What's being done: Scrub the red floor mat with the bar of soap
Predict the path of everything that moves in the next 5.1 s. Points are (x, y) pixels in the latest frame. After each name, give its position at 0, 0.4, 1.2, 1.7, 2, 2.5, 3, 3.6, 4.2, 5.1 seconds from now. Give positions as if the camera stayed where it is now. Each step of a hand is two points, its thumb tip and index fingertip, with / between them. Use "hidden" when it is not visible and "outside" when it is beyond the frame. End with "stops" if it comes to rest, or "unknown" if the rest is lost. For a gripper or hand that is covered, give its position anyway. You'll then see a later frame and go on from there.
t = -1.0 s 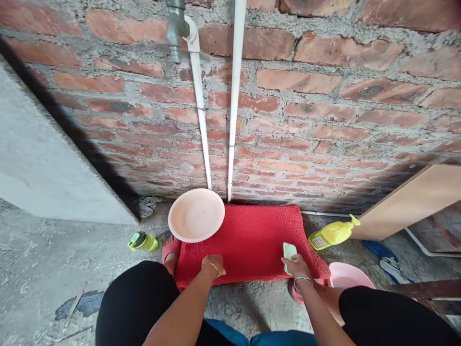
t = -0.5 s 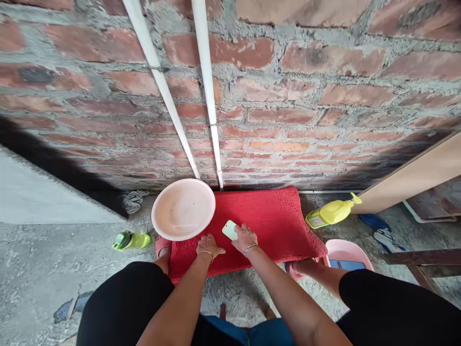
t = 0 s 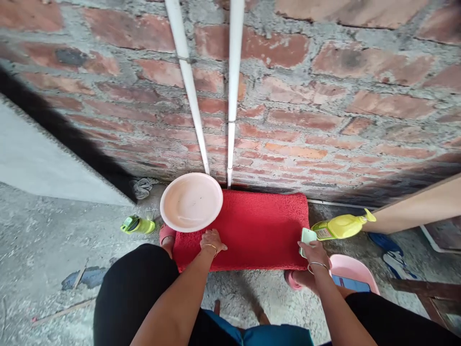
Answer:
pale green bar of soap: (308, 240) (227, 223) (267, 201) (245, 192) (299, 203) (232, 206) (308, 214) (279, 203) (279, 202) (274, 200)
right hand: (298, 240)/(305, 241) (234, 229)/(231, 222) (263, 207)/(269, 203) (245, 199)/(247, 193) (295, 207)/(301, 203) (234, 215)/(235, 206) (303, 219)/(310, 216) (278, 212)/(282, 204) (279, 210)/(283, 204) (274, 208)/(278, 202)

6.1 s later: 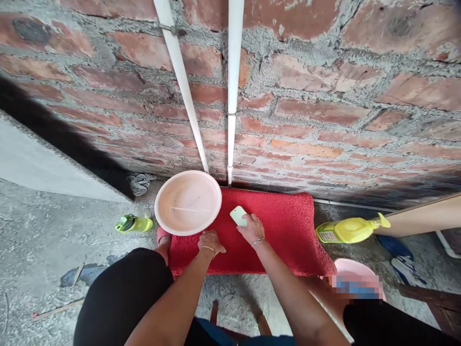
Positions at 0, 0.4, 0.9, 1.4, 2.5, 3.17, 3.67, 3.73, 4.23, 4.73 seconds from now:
pale green bar of soap: (239, 216) (319, 239) (241, 257) hidden (265, 257) (290, 273) (207, 257) (200, 254) (281, 249) (265, 244)
right hand: (240, 227)/(243, 218) (309, 242)/(318, 241) (246, 272)/(247, 258) unknown

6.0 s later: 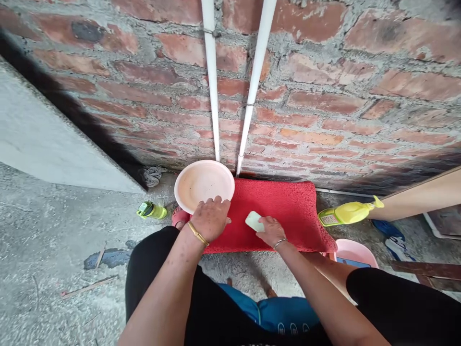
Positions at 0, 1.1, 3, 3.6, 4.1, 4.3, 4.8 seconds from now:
pale green bar of soap: (254, 222) hidden (314, 234) (287, 242) (259, 208) (249, 196) (250, 177)
left hand: (228, 220)/(225, 209) (230, 219)/(229, 209) (233, 217)/(231, 207) (236, 217)/(233, 206) (234, 228)/(233, 216) (232, 228)/(231, 217) (231, 223)/(232, 211)

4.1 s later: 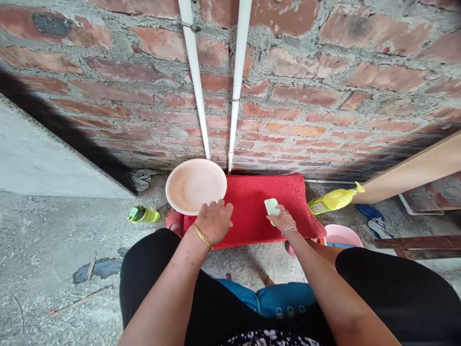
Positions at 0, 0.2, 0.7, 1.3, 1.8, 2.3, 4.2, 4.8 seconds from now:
pale green bar of soap: (252, 203) (242, 192) (241, 174) (268, 182) (255, 192) (293, 192) (287, 222) (261, 239)
left hand: (228, 223)/(226, 212) (226, 223)/(224, 213) (225, 219)/(225, 207) (229, 223)/(228, 213) (226, 218)/(232, 208) (226, 220)/(231, 210) (233, 230)/(233, 218) (258, 254)/(262, 226)

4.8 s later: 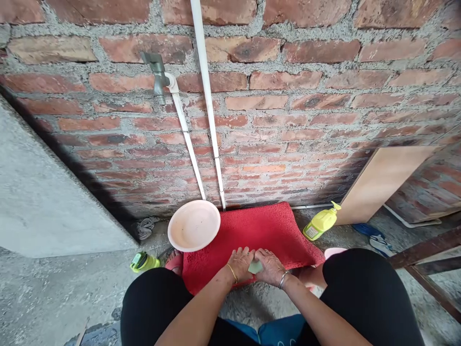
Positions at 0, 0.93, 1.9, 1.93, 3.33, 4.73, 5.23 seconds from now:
pale green bar of soap: (255, 265) (242, 277) hidden hidden (235, 221) (286, 206) (286, 216)
right hand: (256, 274)/(254, 262) (247, 295)/(238, 262) unknown

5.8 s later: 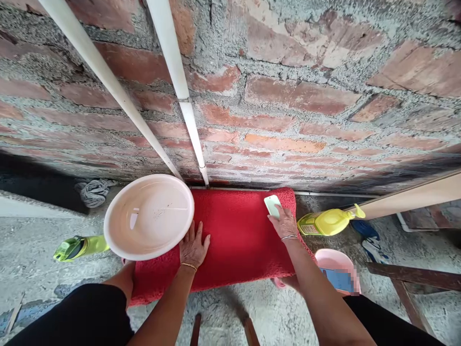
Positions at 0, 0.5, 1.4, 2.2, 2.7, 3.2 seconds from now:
pale green bar of soap: (274, 206) (270, 222) (261, 258) (199, 248) (250, 264) (241, 248)

